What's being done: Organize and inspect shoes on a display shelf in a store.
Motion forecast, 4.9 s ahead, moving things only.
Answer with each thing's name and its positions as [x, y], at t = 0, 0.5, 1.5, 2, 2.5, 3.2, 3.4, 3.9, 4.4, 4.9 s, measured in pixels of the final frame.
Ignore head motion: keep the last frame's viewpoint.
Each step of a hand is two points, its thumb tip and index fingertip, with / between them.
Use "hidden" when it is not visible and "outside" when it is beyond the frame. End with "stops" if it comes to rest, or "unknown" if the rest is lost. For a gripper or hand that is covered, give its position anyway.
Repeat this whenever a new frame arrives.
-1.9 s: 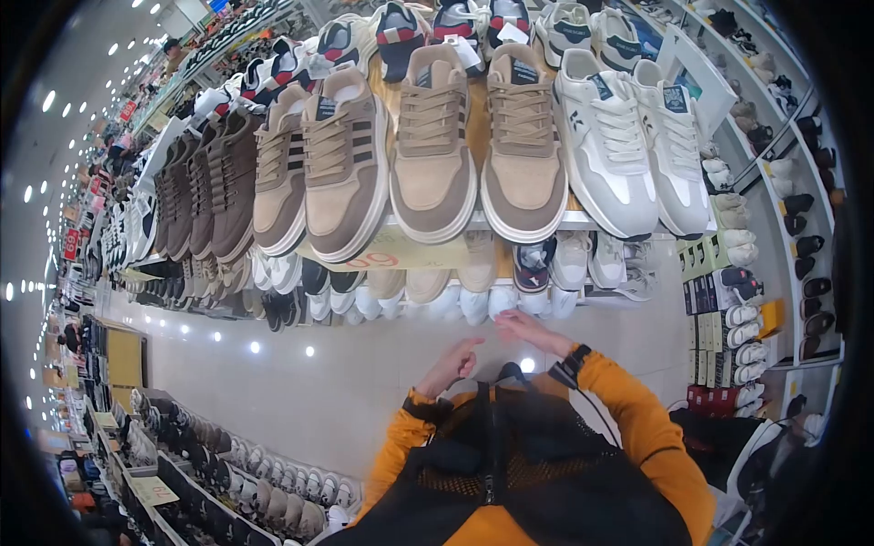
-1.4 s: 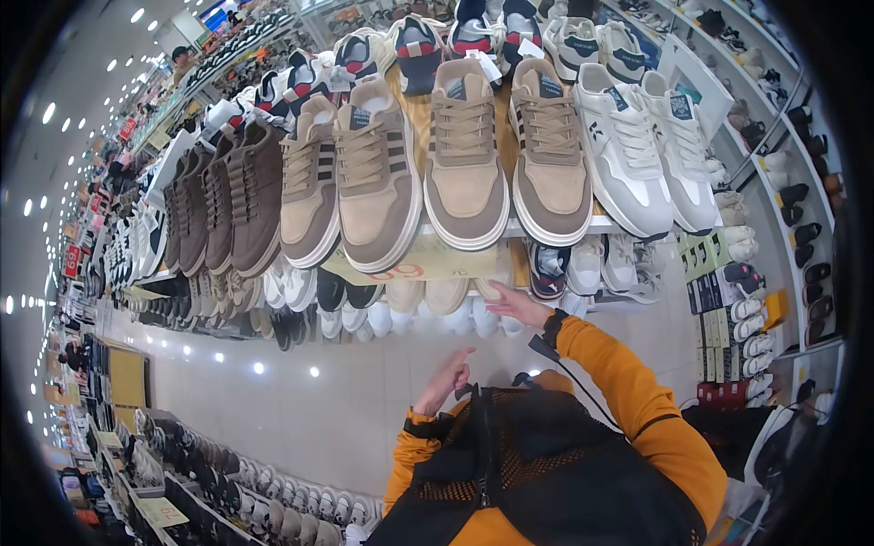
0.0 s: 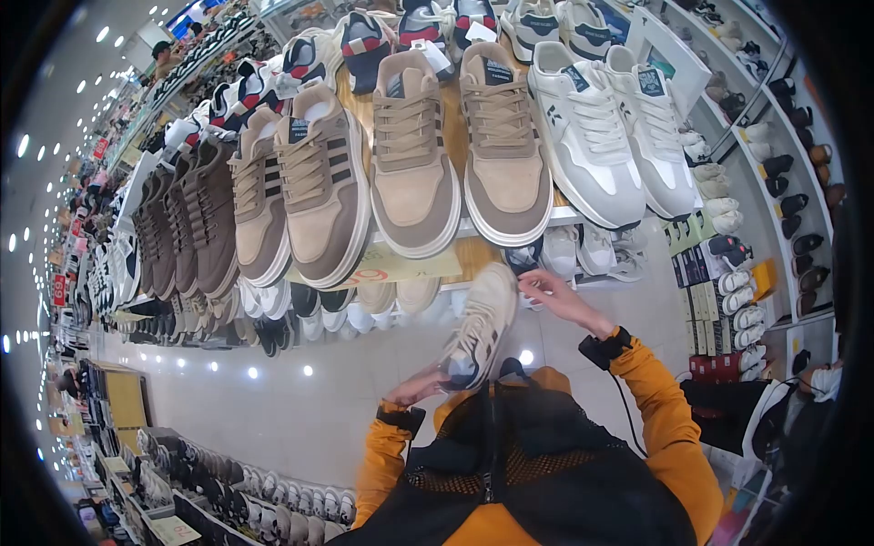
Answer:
beige sneaker with navy heel: [479, 325] [479, 280] [487, 265] [487, 265] [487, 265] [487, 265] [487, 265] [487, 265] [487, 265] [470, 265]
beige sneaker with navy heel: [523, 257] [523, 257] [523, 257] [534, 259] [559, 298] [530, 291] [531, 273] [515, 259] stops
left hand: [449, 372]/[460, 352] [467, 302]/[467, 290] [477, 346]/[479, 335] [506, 317]/[500, 302] [516, 271]/[504, 262] [523, 331]/[504, 313] [530, 298]/[514, 287] [520, 269]/[513, 273] [477, 320]/[475, 312] [454, 330]/[453, 318]
right hand: [522, 290]/[519, 280] [530, 319]/[523, 313] [532, 268]/[525, 277] [541, 269]/[538, 275] [615, 315]/[608, 305] [558, 280]/[557, 261] [565, 314]/[559, 299] [577, 331]/[566, 331] [529, 321]/[521, 323] [478, 269]/[473, 270]

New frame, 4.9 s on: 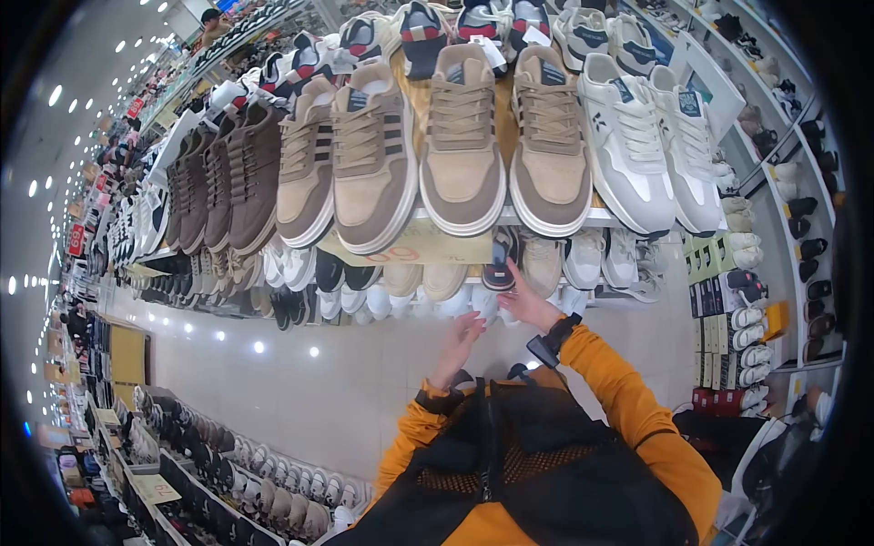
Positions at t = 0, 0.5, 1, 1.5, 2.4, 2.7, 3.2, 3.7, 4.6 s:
beige sneaker with navy heel: [501, 259] [498, 261] [518, 321] [490, 337] [500, 259] [498, 274] stops
cream sneaker with maroon trim: [444, 281] [444, 281] [444, 281] [444, 281] [444, 281] [444, 281] [444, 281] [444, 281] [446, 306]
left hand: [478, 321]/[478, 310] [463, 312]/[465, 300] [470, 311]/[461, 297] [459, 365]/[460, 341] [502, 269]/[493, 266] [499, 280]/[494, 286] [456, 349]/[458, 351] [376, 348]/[386, 347] [371, 337]/[385, 325]
right hand: [507, 265]/[501, 267] [513, 264]/[499, 277] [573, 343]/[576, 336] [532, 284]/[537, 276] [571, 345]/[570, 335] [559, 350]/[557, 339] [515, 360]/[514, 351] [435, 302]/[439, 301] [458, 342]/[465, 339]

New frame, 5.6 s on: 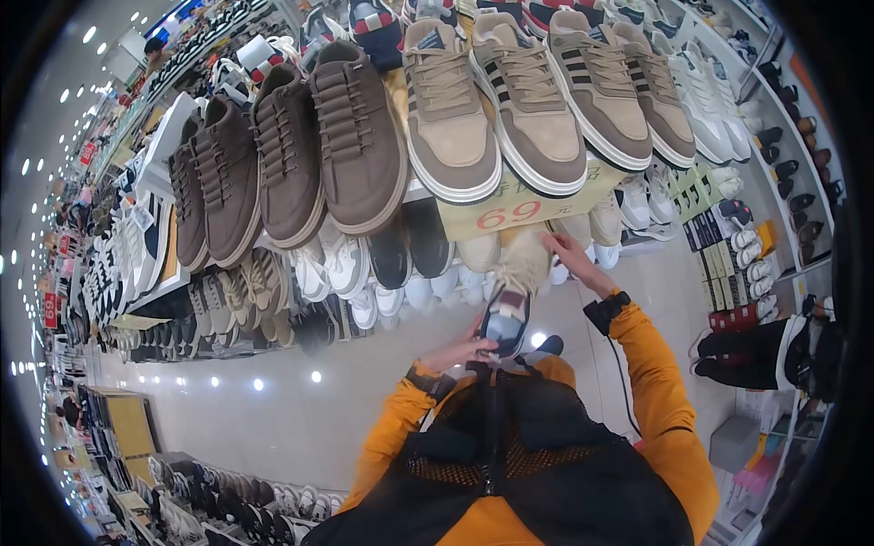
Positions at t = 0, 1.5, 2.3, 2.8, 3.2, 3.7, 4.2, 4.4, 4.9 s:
cream sneaker with maroon trim: [515, 291] [534, 242] stops
cream sneaker with maroon trim: [478, 253] [478, 253] [499, 252] [516, 316] [488, 313] [481, 267] [480, 256] [481, 260] [486, 254]
left hand: [494, 336]/[493, 307] [457, 355]/[463, 354] [453, 298]/[453, 286] [451, 294]/[452, 285] [459, 353]/[459, 335] [480, 276]/[480, 278] [486, 244]/[469, 247] [488, 256]/[466, 260] [527, 261]/[515, 254]
right hand: [543, 236]/[544, 232] [493, 283]/[486, 275] [518, 251]/[518, 253] [563, 299]/[561, 293] [512, 255]/[514, 242] [493, 255]/[498, 237] [493, 248]/[497, 233] [505, 260]/[502, 249] [563, 255]/[556, 260]

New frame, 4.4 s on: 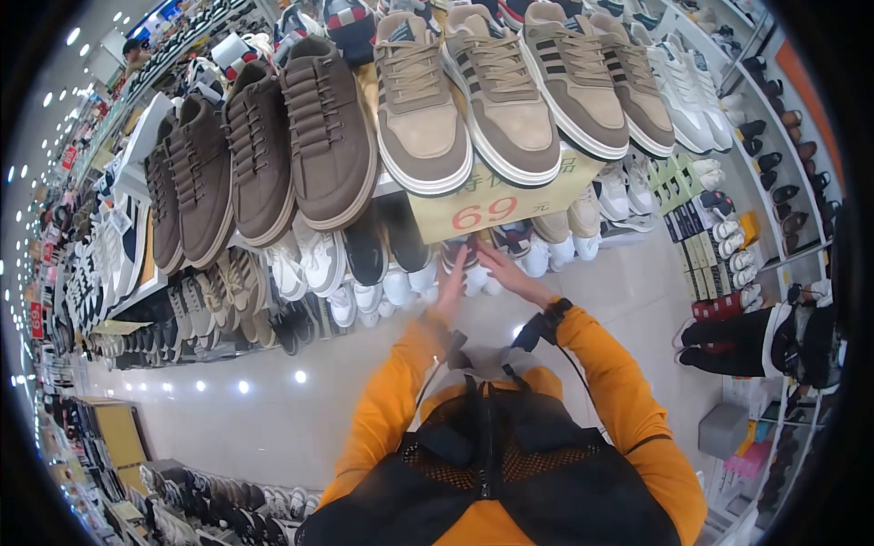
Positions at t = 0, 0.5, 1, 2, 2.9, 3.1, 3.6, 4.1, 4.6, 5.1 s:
cream sneaker with maroon trim: [511, 239] [511, 239] [521, 233] [549, 293] [512, 241] [511, 239] [504, 235] stops
cream sneaker with maroon trim: [459, 254] [464, 248] [464, 248] [464, 248] [464, 248] [464, 248] [464, 248] [461, 246] [474, 286] [480, 314]
left hand: [465, 249]/[444, 254] [506, 254]/[493, 247] [518, 238]/[499, 232] [501, 320]/[493, 308] [518, 252]/[515, 247] [516, 240]/[513, 237] [494, 263]/[481, 262] [446, 239]/[446, 241] [470, 272]/[460, 259] [427, 285]/[434, 286]
right hand: [482, 253]/[480, 242] [542, 247]/[534, 252] [530, 214]/[521, 221] [602, 248]/[590, 250] [533, 241]/[526, 227] [536, 239]/[527, 226] [522, 256]/[521, 250] [465, 237]/[480, 238] [493, 285]/[501, 276] [520, 343]/[519, 320]

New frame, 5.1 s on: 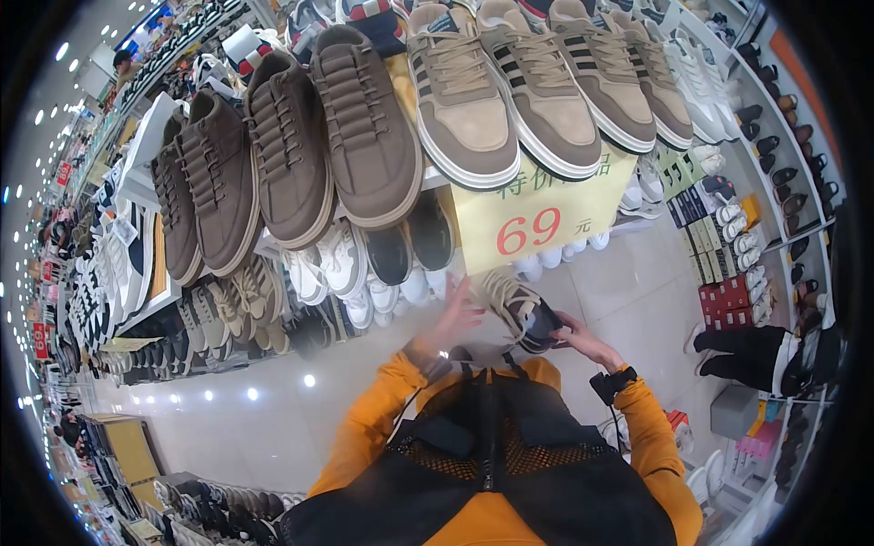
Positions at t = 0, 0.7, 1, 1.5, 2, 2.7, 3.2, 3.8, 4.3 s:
cream sneaker with maroon trim: [519, 307] [476, 289] [478, 266] [501, 238] [471, 244] [431, 247] stops
black sneaker with grey insole: [429, 233] [429, 233] [429, 233] [429, 233] [429, 233] [429, 237] [429, 241] [460, 270] [451, 310]
left hand: [458, 281]/[461, 282] [448, 332]/[454, 317] [474, 300]/[466, 290] [495, 249]/[489, 242] [472, 253]/[469, 258] [432, 256]/[423, 258] [437, 253]/[429, 255] [376, 262]/[390, 256] [394, 325]/[409, 322]
right hand: [552, 334]/[548, 311] [507, 216]/[502, 212] [488, 249]/[492, 230] [504, 260]/[511, 233] [491, 267]/[496, 259] [434, 249]/[441, 256] [441, 248]/[450, 241] [517, 295]/[513, 275] [493, 257]/[492, 262]

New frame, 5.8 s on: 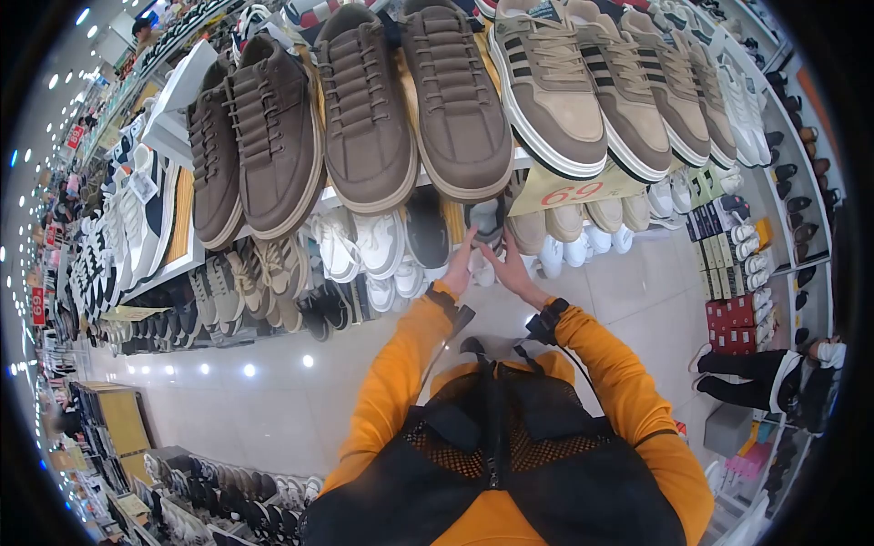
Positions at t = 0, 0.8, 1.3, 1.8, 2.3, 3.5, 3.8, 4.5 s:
black sneaker with grey insole: [426, 229] [426, 229] [433, 232] [434, 253] [466, 294] [446, 249] [430, 233] [430, 239]
left hand: [473, 225]/[484, 228] [424, 249]/[423, 254] [435, 261]/[433, 264] [392, 235]/[403, 222] [407, 320]/[423, 310] [435, 263]/[439, 262] [429, 243]/[432, 240] [443, 277]/[442, 263]
right hand: [485, 242]/[506, 223] [456, 267]/[464, 263] [445, 257]/[442, 260] [483, 286]/[475, 281] [506, 243]/[503, 257] [461, 274]/[465, 246] [440, 261]/[457, 235] [480, 288]/[482, 284]

